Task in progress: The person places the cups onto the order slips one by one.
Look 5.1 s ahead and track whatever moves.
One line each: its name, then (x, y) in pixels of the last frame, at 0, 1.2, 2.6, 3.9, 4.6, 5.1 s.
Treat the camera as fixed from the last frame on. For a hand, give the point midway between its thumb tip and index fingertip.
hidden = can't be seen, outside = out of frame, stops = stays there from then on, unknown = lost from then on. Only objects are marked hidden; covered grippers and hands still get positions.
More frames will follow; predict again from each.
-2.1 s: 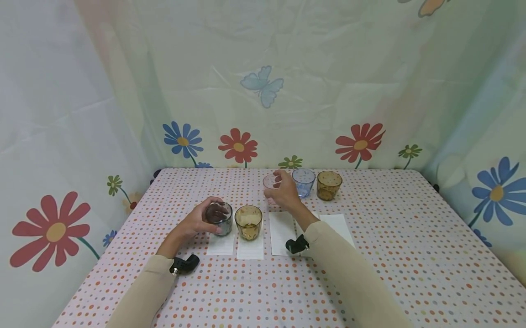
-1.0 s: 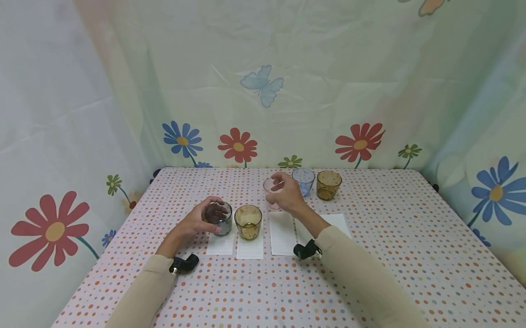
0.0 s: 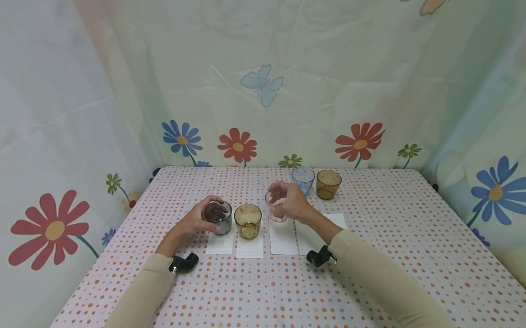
pink glass cup: (278, 206) (281, 220) stops
right hand: (284, 203) (289, 215) (290, 218) (284, 207) (286, 198) (291, 190)

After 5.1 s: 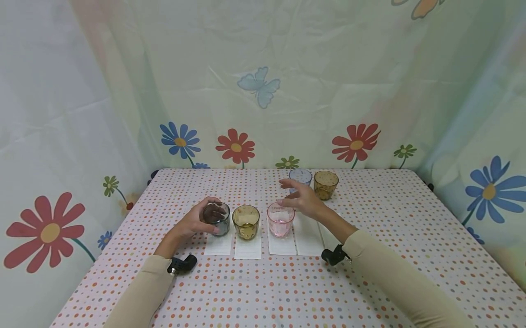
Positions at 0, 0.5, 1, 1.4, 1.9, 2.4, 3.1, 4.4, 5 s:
right hand: (289, 191) (293, 186) (302, 176) (308, 171) unknown

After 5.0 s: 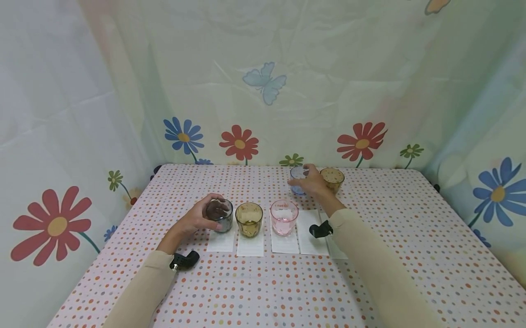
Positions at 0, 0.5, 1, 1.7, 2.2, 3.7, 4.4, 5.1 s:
blue glass cup: (300, 179) (301, 179) (301, 180) (300, 180) (299, 179) (303, 184) (307, 189) (309, 199)
right hand: (309, 173) (308, 175) (309, 176) (308, 177) (307, 175) (311, 179) (315, 183) (316, 195)

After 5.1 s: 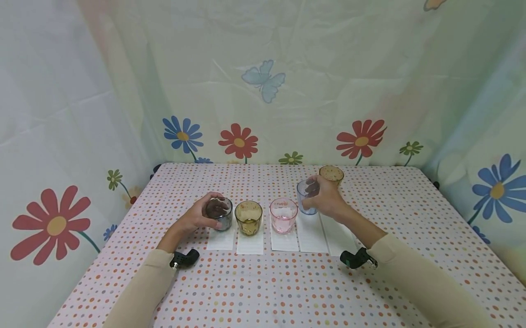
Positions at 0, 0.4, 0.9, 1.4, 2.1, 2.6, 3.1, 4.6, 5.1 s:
blue glass cup: (308, 197) (309, 202) (309, 209) (311, 214) stops
right hand: (315, 193) (315, 200) (316, 205) (318, 211) (318, 212) (317, 214) (316, 210) (325, 184) (329, 182)

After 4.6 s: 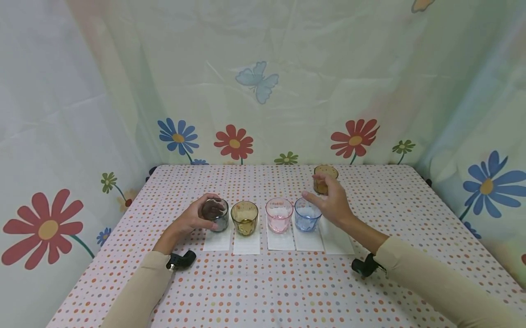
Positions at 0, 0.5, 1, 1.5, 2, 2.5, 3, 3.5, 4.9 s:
right hand: (320, 184) (324, 181) (327, 177) (332, 175) (336, 171) (337, 171) (336, 170) stops

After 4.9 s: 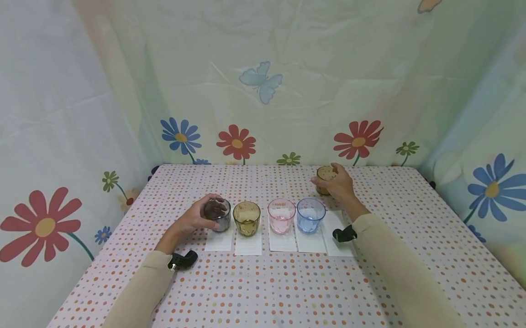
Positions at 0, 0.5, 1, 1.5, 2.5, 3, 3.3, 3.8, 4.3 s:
amber glass cup: (327, 180) (327, 180) (328, 180) (328, 181) (330, 180) (330, 184) (332, 189) (336, 196) (338, 198)

